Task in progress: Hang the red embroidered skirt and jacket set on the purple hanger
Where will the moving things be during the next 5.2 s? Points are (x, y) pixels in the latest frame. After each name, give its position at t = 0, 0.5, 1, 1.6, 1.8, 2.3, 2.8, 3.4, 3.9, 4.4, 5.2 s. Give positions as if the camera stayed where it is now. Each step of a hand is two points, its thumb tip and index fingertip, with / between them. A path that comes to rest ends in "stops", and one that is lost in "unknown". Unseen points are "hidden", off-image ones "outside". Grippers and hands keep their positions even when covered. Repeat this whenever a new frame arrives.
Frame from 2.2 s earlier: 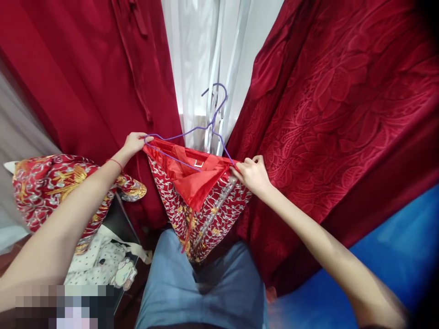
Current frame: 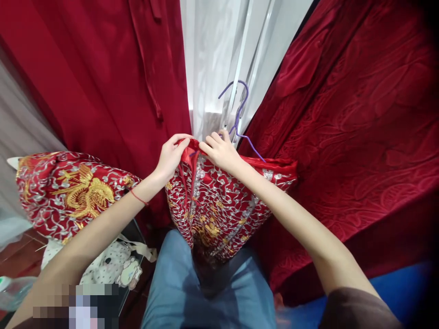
red embroidered skirt: (219, 201) (222, 201) (226, 201) (224, 204) (223, 206) (228, 205) (224, 205) (225, 203) (223, 198) stops
left hand: (191, 139)/(192, 138) (206, 166)/(195, 138) (194, 153)/(191, 136) (192, 123)/(194, 119) (199, 138)/(196, 138) (203, 166)/(189, 168) (203, 162)/(189, 168) (205, 166)/(190, 169) (208, 165)/(191, 170) (209, 165)/(191, 170) (181, 210)/(182, 211)
right hand: (202, 148)/(199, 147) (199, 148)/(197, 142) (204, 146)/(185, 139) (195, 149)/(198, 146) (194, 151)/(197, 145) (197, 146)/(198, 147) (196, 145)/(197, 148) (215, 171)/(210, 169) (201, 207)/(205, 208) (190, 207)/(189, 212) (193, 212)/(197, 222)

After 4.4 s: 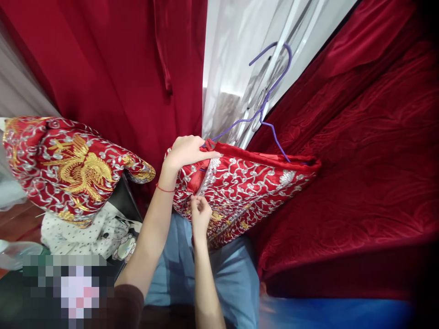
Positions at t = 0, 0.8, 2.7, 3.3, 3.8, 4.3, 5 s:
red embroidered skirt: (230, 190) (229, 189) (232, 189) (233, 195) (240, 189) (232, 188) (231, 187)
left hand: (220, 153)/(199, 156) (183, 197)/(184, 199) unknown
right hand: (193, 196)/(191, 200) (196, 201)/(199, 212) (208, 153)/(202, 164) (232, 161)/(233, 148) (219, 175)/(215, 169) (198, 181)/(196, 180) (204, 201)/(199, 204)

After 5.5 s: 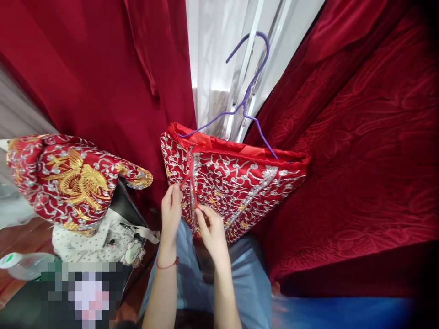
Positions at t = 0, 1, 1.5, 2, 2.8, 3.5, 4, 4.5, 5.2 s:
red embroidered skirt: (226, 185) (224, 184) (225, 186) (227, 190) (228, 189) (223, 192) (223, 192) (225, 193) (221, 192)
left hand: (180, 184)/(186, 185) (185, 181)/(184, 192) (186, 184)/(188, 190) (185, 191)/(182, 183) (179, 185)/(180, 181) (158, 158)/(154, 166) (189, 163)/(188, 158) (190, 157)/(190, 155) (172, 160)/(175, 168)
right hand: (199, 209)/(191, 207) (187, 207)/(189, 200) (200, 197)/(198, 187) (189, 186)/(186, 185) (193, 191)/(190, 182) (260, 193)/(255, 187) (217, 173)/(212, 169) (199, 157)/(194, 159) (210, 158)/(206, 163)

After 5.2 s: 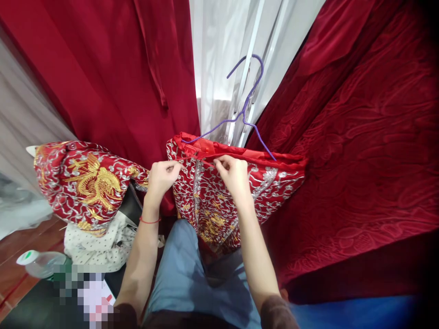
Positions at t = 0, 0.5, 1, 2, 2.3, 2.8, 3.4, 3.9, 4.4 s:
red embroidered skirt: (225, 194) (223, 202) (223, 204) (239, 198) (234, 195) (226, 195) (233, 199) (238, 206) (228, 235)
left hand: (179, 163)/(182, 171) (199, 179)/(195, 178) (196, 170)/(192, 174) (179, 151)/(174, 152) (176, 153)/(172, 154) (172, 143)/(171, 145) (182, 144)/(188, 137) (172, 137)/(175, 135) (186, 152)/(187, 136)
right hand: (215, 161)/(211, 167) (198, 173)/(188, 170) (194, 166)/(191, 163) (206, 165)/(204, 163) (200, 161)/(198, 161) (214, 159)/(213, 163) (274, 171)/(278, 164) (287, 160)/(284, 163) (260, 162)/(266, 152)

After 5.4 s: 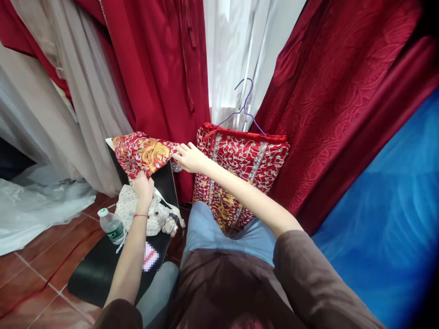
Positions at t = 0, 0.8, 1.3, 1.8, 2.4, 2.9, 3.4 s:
red embroidered jacket: (143, 154) (244, 183) (245, 199) (236, 209) (234, 210) (230, 213) (224, 195)
left hand: (150, 176)/(147, 172) (225, 171)/(209, 129) (243, 168)/(236, 166) (235, 192)/(230, 191) (217, 189)/(218, 187) (206, 182)/(205, 182) (197, 160)/(193, 156)
right hand: (181, 162)/(174, 155) (243, 137)/(246, 142) (251, 166)/(257, 165) (232, 184)/(236, 181) (254, 187)/(246, 188) (244, 194)/(259, 190) (262, 168)/(255, 165)

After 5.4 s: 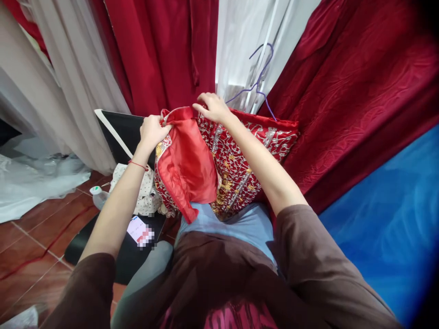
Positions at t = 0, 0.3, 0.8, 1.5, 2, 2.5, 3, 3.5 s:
red embroidered skirt: (244, 163) (242, 158) (239, 155) (245, 142) stops
red embroidered jacket: (184, 163) (178, 156) (171, 152) (190, 137) (188, 140) (251, 104) (253, 103) (243, 104)
left hand: (172, 126)/(166, 128) (169, 113)/(165, 114) (179, 90)/(172, 86) (221, 113)/(217, 116) (236, 102)/(236, 105) (247, 106)/(247, 110) (248, 106)/(252, 107) (214, 101)/(213, 99)
right hand: (195, 108)/(197, 102) (201, 111)/(208, 104) (217, 120)/(228, 123) (252, 93)/(244, 99) (264, 91)/(264, 104) (255, 106)/(252, 107) (255, 98)/(256, 97) (270, 93)/(271, 95)

